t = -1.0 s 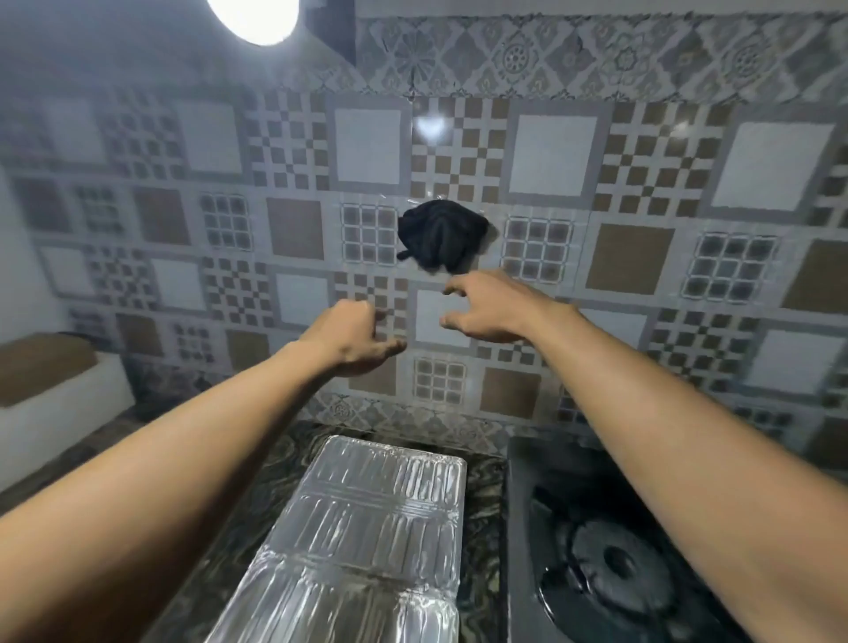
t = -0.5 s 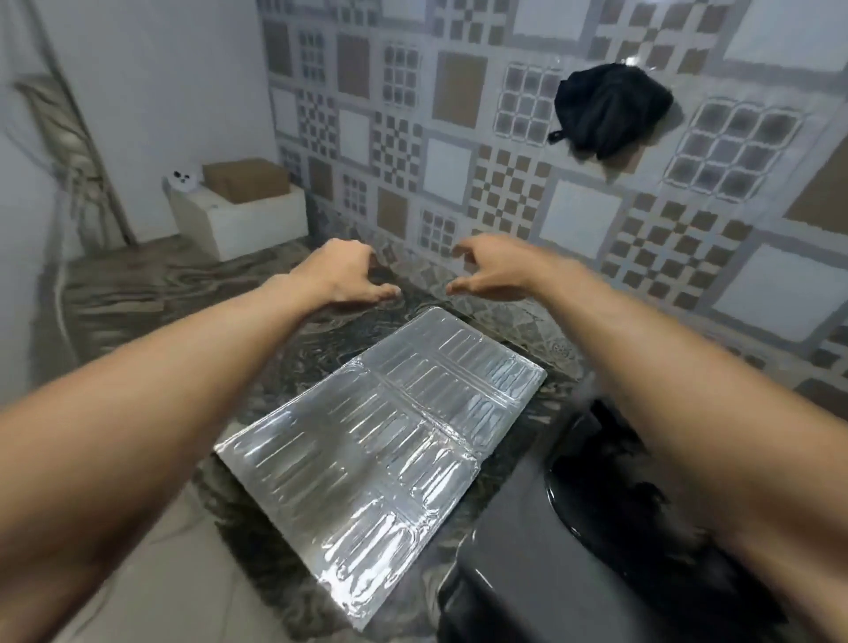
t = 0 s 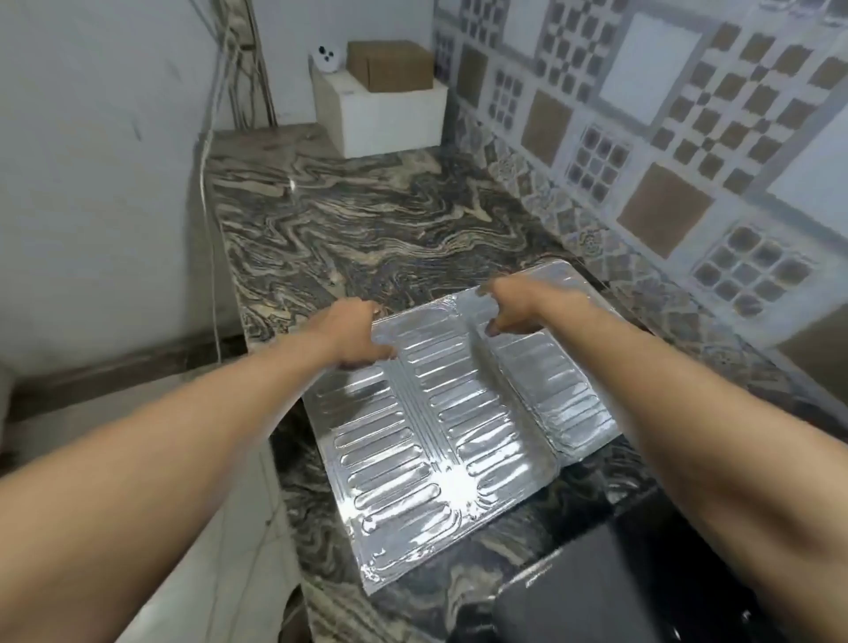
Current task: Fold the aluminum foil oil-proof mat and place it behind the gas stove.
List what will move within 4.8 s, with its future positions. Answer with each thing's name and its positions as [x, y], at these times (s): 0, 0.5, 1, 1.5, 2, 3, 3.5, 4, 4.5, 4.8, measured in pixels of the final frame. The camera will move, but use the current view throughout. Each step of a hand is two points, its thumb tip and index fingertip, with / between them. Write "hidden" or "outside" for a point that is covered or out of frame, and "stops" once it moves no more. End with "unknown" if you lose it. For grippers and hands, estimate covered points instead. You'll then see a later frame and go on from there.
silver folding aluminum foil splatter guard: [457, 404] [455, 404] [452, 343] [505, 261] [543, 244] [541, 241] [612, 223] [689, 254] outside outside
left hand: [398, 351]/[368, 317] [372, 359]/[361, 317] [366, 230]/[380, 216] [435, 139]/[447, 143] [505, 118]/[437, 60] [555, 146]/[437, 99] [509, 152]/[523, 139] [527, 162]/[609, 114] [719, 219]/outside [773, 259]/outside
right hand: [486, 333]/[482, 290] [478, 323]/[433, 288] [481, 264]/[488, 209] [608, 174]/[574, 163] [632, 151]/[614, 156] [621, 152]/[595, 137] [724, 180]/[687, 120] [813, 217]/[745, 139] outside outside

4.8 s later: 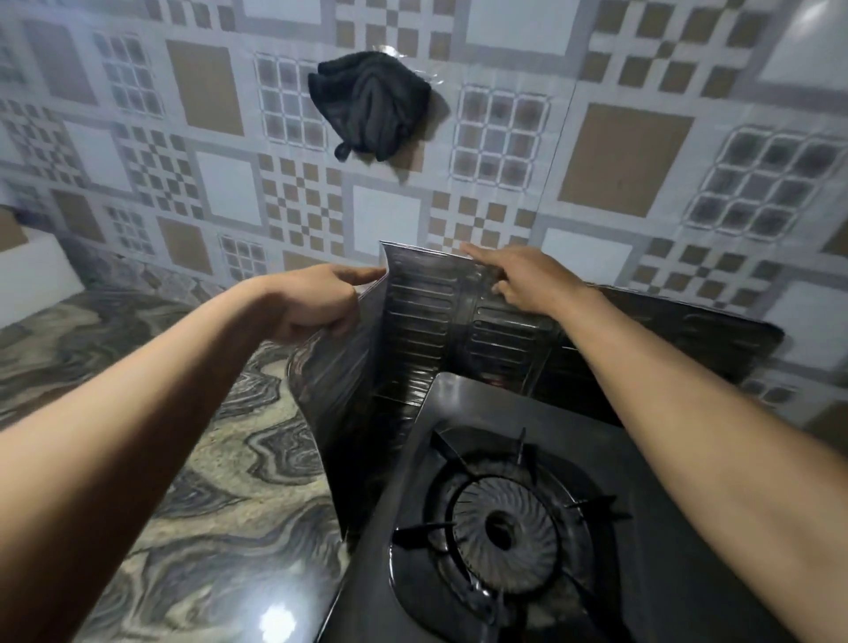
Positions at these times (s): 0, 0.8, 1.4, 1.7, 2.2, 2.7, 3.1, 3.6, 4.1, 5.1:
silver folding aluminum foil splatter guard: [474, 329] [556, 348] [549, 351] [536, 355] [557, 323] [569, 320] [571, 321] [533, 356] [535, 344] [518, 332]
left hand: [331, 323]/[390, 273] [425, 350]/[446, 298] [412, 357]/[416, 288] [421, 350]/[429, 318] [399, 357]/[414, 276] [394, 355]/[414, 267] [403, 348]/[421, 266] [440, 305]/[442, 241] [439, 304]/[451, 240] [616, 354]/[601, 292]
right hand: [505, 279]/[462, 240] [570, 290]/[527, 248] [540, 294]/[503, 247] [460, 306]/[442, 245] [424, 312]/[430, 256] [427, 325]/[430, 242] [442, 316]/[448, 242] [531, 335]/[516, 285] [548, 336]/[537, 284] [684, 389]/[674, 331]

